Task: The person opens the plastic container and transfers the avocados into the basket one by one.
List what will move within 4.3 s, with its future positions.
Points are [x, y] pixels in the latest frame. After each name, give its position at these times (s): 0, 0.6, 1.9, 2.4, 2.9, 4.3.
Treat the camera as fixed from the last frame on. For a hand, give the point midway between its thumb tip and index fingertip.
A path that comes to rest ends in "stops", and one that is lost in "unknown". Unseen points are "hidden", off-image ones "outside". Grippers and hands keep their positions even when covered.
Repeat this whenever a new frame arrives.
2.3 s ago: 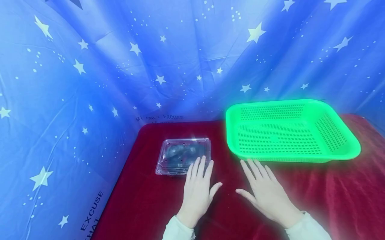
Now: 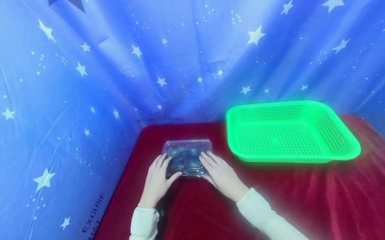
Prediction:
left hand: [181, 166] [180, 167] [175, 169] [173, 168] [173, 168] [171, 166]

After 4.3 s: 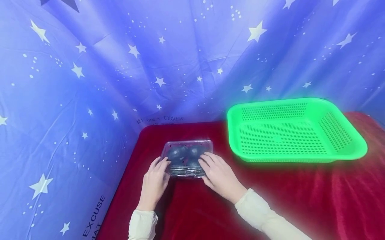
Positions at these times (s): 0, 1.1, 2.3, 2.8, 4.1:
left hand: [172, 168] [173, 169] [174, 168] [170, 163] [164, 149]
right hand: [206, 169] [203, 168] [202, 166] [201, 164] [205, 149]

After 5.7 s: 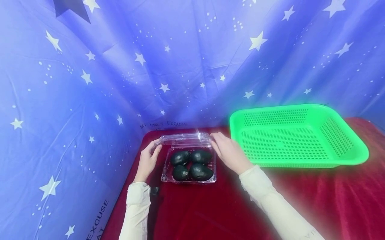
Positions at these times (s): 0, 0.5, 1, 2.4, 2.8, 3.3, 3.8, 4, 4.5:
left hand: [166, 143] [167, 140] [170, 140] [175, 145] [173, 148] [172, 155] [172, 159] stops
right hand: [214, 139] [214, 137] [216, 136] [215, 145] [211, 151] [207, 155] [205, 156] stops

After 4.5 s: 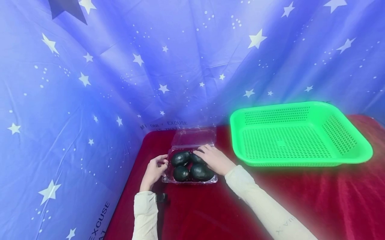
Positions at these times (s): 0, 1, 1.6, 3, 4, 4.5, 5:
dark green avocado: [200, 157] [200, 157] [200, 155] [222, 142] [243, 137] [249, 141] [254, 145]
right hand: [204, 159] [203, 158] [204, 156] [225, 141] [246, 137] [252, 141] [258, 145]

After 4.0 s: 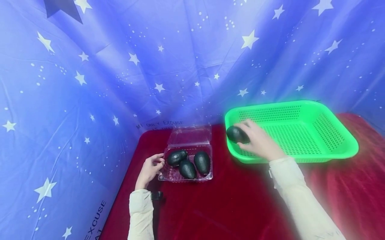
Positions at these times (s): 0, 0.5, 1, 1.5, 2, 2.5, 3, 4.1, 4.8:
dark green avocado: [238, 135] [244, 139] [249, 143] [248, 143] [247, 143] [252, 143] stops
right hand: [241, 135] [247, 139] [252, 143] [251, 144] [251, 144] [245, 135] [228, 135] [209, 153] [205, 159]

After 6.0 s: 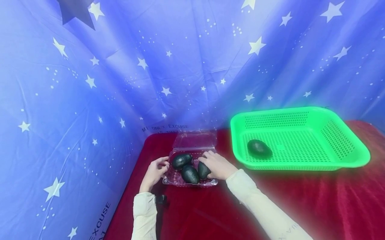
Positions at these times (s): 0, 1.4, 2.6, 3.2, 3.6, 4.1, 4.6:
dark green avocado: [205, 169] [216, 157] [245, 143] [258, 140] [265, 141] [269, 145] [272, 150]
right hand: [208, 169] [218, 157] [248, 144] [263, 141] [270, 141] [274, 144] [275, 150]

